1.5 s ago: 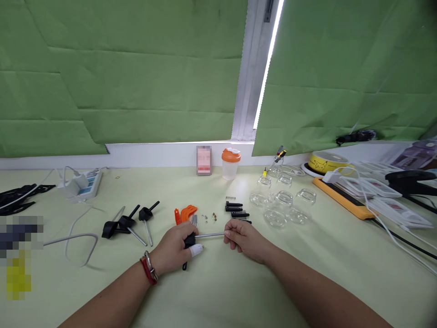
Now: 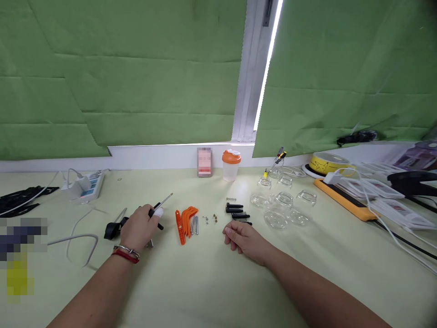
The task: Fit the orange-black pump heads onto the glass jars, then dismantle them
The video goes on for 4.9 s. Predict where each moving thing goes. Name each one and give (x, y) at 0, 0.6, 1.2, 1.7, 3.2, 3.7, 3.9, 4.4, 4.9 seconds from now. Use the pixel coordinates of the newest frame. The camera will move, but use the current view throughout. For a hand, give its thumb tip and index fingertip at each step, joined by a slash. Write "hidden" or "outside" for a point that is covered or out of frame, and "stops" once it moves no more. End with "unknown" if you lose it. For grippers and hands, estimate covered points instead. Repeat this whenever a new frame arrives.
black pump head with metal tube: (153, 214) (165, 218) stops
black pump head with metal tube: hidden hidden (147, 214) (144, 209) (192, 245) (192, 249) stops
left hand: (160, 208)/(156, 214) (152, 207)/(150, 211) (149, 218)/(150, 211) (153, 211)/(146, 199) (200, 260)/(203, 241) (194, 260)/(207, 244) (194, 257)/(208, 246) (190, 256)/(202, 253) (183, 262)/(202, 257)
right hand: (225, 229)/(226, 238) (225, 231)/(225, 239) (225, 232)/(225, 239) (225, 232)/(225, 240) (224, 234)/(215, 233) (232, 241)/(226, 239) (234, 239)/(232, 242) (237, 238)/(237, 242) (236, 238)/(236, 239)

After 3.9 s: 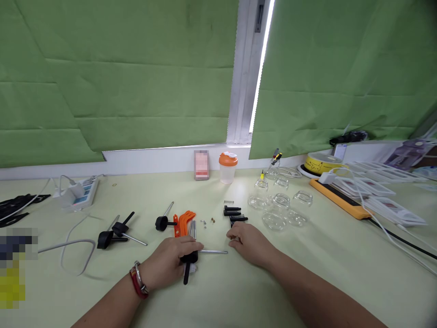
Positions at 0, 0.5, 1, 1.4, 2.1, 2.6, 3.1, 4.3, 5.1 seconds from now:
left hand: (192, 264)/(206, 251) (188, 262)/(200, 259) (181, 269)/(201, 263) (196, 271)/(201, 262) (200, 260)/(203, 263) stops

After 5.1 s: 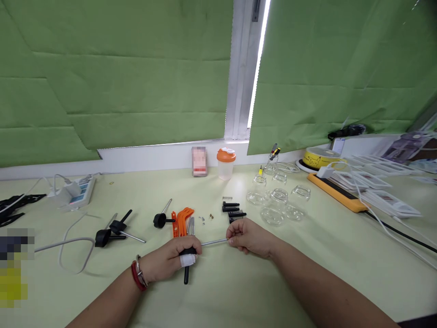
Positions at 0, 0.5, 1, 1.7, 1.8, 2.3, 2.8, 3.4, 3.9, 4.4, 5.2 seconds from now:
right hand: (230, 243)/(229, 240) (230, 241)/(229, 241) (229, 237)/(232, 244) (228, 235)/(234, 246) (228, 234)/(234, 247) (228, 235)/(231, 243) (226, 231)/(232, 244) (226, 233)/(230, 243) (226, 234)/(231, 246) (227, 238)/(228, 239) (228, 239)/(229, 239)

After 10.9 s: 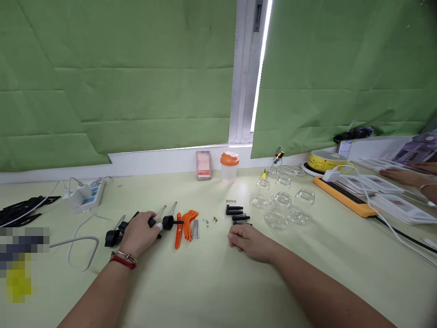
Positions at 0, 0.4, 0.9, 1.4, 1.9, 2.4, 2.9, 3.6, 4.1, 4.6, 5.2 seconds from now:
black pump head with metal tube: (124, 227) (124, 226) (125, 224) (157, 226) (191, 255) (194, 261) (191, 273) (195, 253) (187, 247) (191, 245) (192, 247)
left hand: (158, 222)/(156, 216) (138, 223)/(137, 218) (136, 222)/(135, 219) (169, 222)/(161, 203) (205, 275)/(202, 250) (206, 280)/(204, 256) (193, 293)/(206, 252) (198, 256)/(206, 250) (193, 262)/(197, 246) (200, 251)/(198, 249) (200, 252)/(200, 251)
right hand: (229, 235)/(233, 246) (230, 235)/(233, 246) (230, 236)/(234, 247) (229, 237)/(228, 241) (224, 237)/(212, 222) (230, 235)/(223, 242) (231, 237)/(229, 243) (232, 239)/(231, 242) (229, 242)/(229, 239) (230, 238)/(230, 239) (232, 244)/(232, 238)

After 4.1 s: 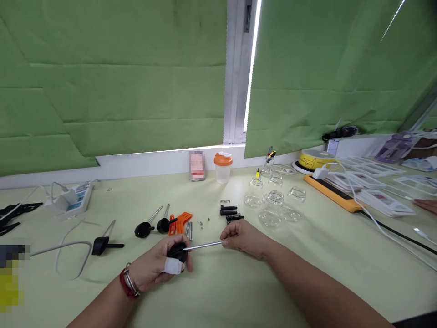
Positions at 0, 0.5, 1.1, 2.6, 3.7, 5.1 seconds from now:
left hand: (185, 269)/(190, 251) (193, 256)/(191, 253) (193, 257)/(194, 256) (193, 255)/(194, 256) stops
right hand: (222, 245)/(222, 241) (224, 240)/(224, 241) (225, 246)/(226, 240) (224, 241)/(225, 243) (222, 238)/(227, 250) (221, 231)/(227, 247)

